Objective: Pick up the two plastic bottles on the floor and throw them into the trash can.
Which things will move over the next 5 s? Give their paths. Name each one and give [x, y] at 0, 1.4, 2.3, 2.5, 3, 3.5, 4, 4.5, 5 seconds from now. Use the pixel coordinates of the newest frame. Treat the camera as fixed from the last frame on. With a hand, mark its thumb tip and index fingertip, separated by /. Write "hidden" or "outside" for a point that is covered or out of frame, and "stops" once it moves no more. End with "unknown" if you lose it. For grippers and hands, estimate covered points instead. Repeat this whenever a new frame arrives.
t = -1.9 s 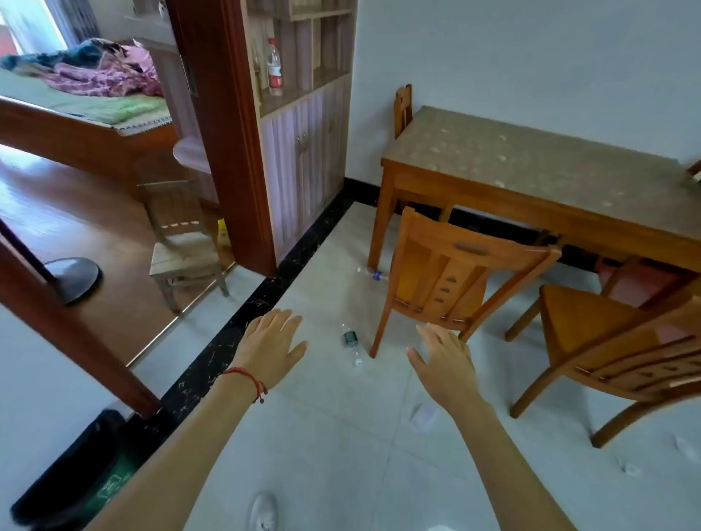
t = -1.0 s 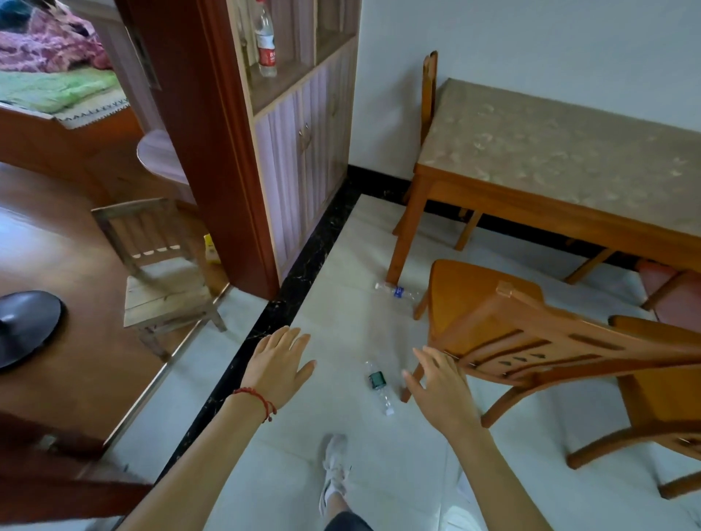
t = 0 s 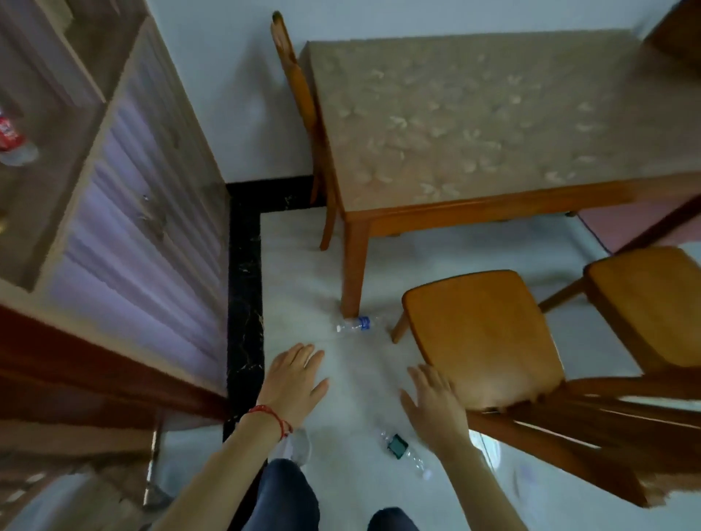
clear plastic bottle with green label: [401, 449] [401, 449] [401, 449] [399, 440] [371, 405] [371, 364] [370, 352] [375, 362] [372, 368]
left hand: [328, 369]/[320, 342] [371, 379]/[363, 373] [364, 396]/[362, 387] [363, 396]/[362, 387] [355, 379]/[354, 372] [350, 353]/[346, 345] [356, 333]/[353, 323] [362, 332]/[356, 322] [358, 344]/[355, 345]
right hand: [400, 383]/[407, 361] [396, 418]/[403, 418] [412, 440]/[403, 457] [408, 437]/[404, 447] [380, 397]/[386, 404] [373, 360]/[381, 355] [371, 348]/[376, 342] [377, 358]/[381, 352] [375, 359]/[379, 359]

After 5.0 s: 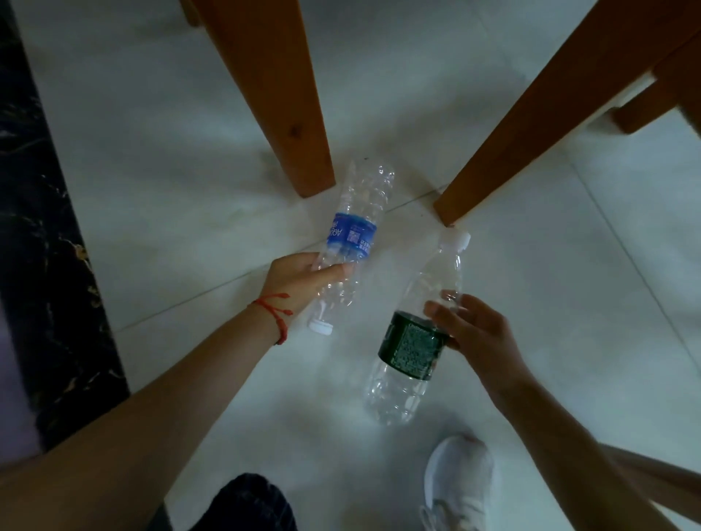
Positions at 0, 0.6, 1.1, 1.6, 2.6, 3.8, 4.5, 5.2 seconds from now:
clear plastic bottle with green label: [417, 333] outside hidden hidden hidden hidden hidden hidden
clear plastic bottle with blue label: [350, 242] [220, 301] hidden hidden hidden hidden hidden hidden
left hand: [354, 265]/[346, 268] [246, 392]/[201, 394] unknown
right hand: [427, 307]/[430, 293] [551, 510]/[514, 408] unknown

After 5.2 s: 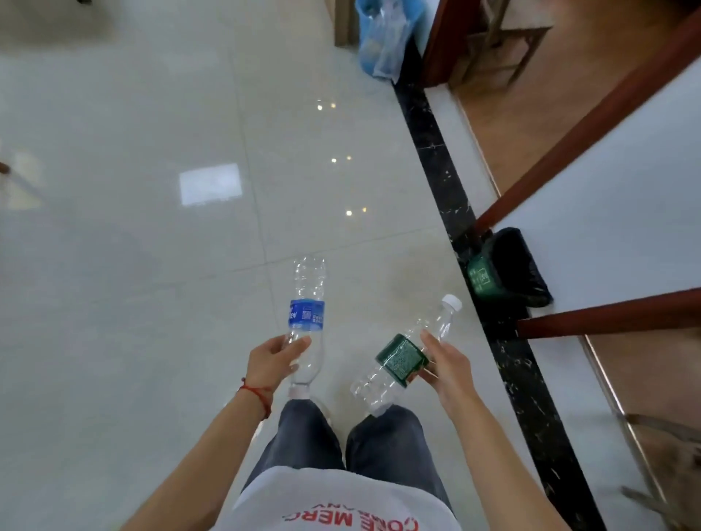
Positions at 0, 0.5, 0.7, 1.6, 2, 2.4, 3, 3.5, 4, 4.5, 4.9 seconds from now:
clear plastic bottle with green label: [404, 357] [478, 353] [502, 351] [508, 311] [493, 320] [494, 324] [497, 314] [515, 295] [509, 273] stops
clear plastic bottle with blue label: [307, 320] [420, 273] [456, 261] [516, 229] [502, 254] [501, 261] [521, 263] [521, 263] hidden hidden hidden
left hand: [307, 338]/[304, 338] [427, 287]/[425, 289] [467, 272]/[458, 275] [525, 223]/[521, 223] [512, 250]/[504, 254] [516, 254]/[498, 262] [517, 250]/[514, 242] [506, 241]/[499, 237] [516, 238]/[508, 235] [535, 246]/[530, 237] [568, 247]/[560, 241]
right hand: [418, 333]/[419, 342] [528, 329]/[518, 338] [560, 329]/[552, 335] [572, 280]/[558, 295] [545, 293]/[536, 305] [541, 299]/[533, 310] [543, 290]/[533, 302] [546, 279]/[536, 280] [531, 272]/[524, 281] [551, 270]/[557, 280] [582, 285]/[592, 301]

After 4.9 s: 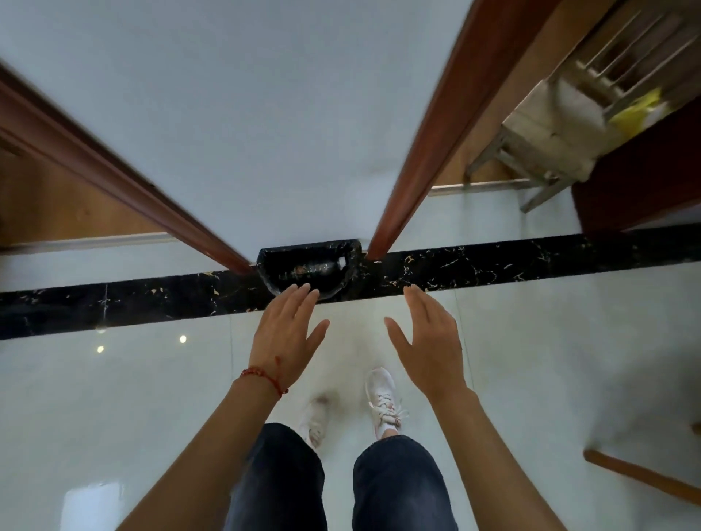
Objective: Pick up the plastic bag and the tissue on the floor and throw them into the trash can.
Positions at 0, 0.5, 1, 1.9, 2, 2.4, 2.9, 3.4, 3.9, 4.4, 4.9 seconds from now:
left hand: [327, 317]/[310, 299] [375, 378]/[347, 344] outside/[552, 495] outside outside outside outside outside outside outside outside
right hand: [388, 318]/[405, 294] [473, 431]/[496, 391] outside outside outside outside outside outside outside outside outside

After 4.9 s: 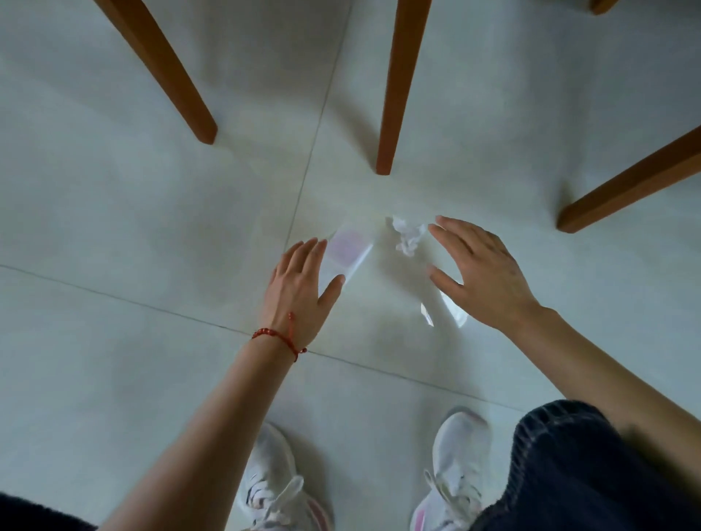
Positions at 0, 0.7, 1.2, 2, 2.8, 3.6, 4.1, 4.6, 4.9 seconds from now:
translucent plastic bag with purple print: [343, 256] [342, 261] [340, 273] [318, 286] hidden hidden hidden hidden hidden
crumpled white tissue: [407, 235] [407, 235] [402, 235] [410, 258] hidden hidden hidden hidden hidden
left hand: [342, 273]/[319, 247] [349, 252]/[321, 236] [334, 263]/[323, 261] [303, 276]/[297, 274] unknown
right hand: [429, 263]/[435, 232] [411, 242]/[420, 211] [399, 245]/[397, 226] [406, 262]/[407, 244] unknown

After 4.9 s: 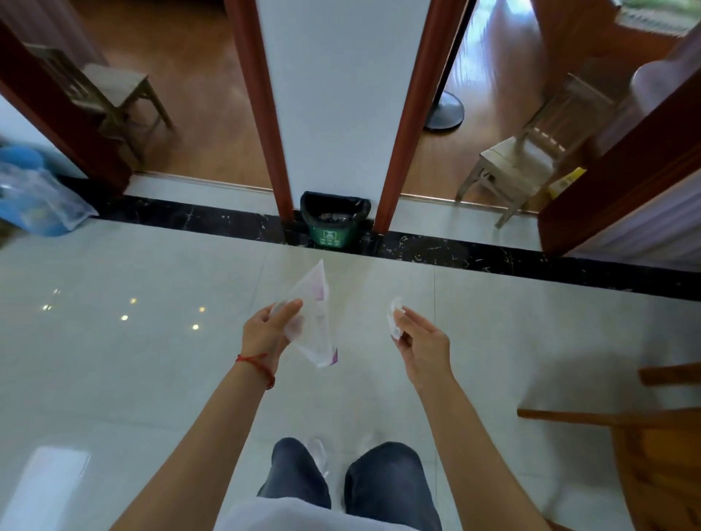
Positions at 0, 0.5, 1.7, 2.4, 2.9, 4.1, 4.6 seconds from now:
translucent plastic bag with purple print: [311, 314] [334, 241] [321, 224] [330, 210] [339, 215] stops
crumpled white tissue: [395, 317] [412, 186] [371, 175] [372, 179] [355, 182] [335, 135] hidden
left hand: [300, 303]/[298, 304] [334, 193]/[328, 200] [319, 176]/[317, 183] [323, 182]/[324, 189] [324, 189]/[318, 185] [331, 152]/[324, 146] [357, 111]/[352, 99]
right hand: [392, 316]/[393, 308] [407, 192]/[408, 189] [370, 187]/[369, 189] [373, 191]/[372, 192] [354, 190]/[354, 191] [366, 146]/[375, 150] [397, 119]/[407, 119]

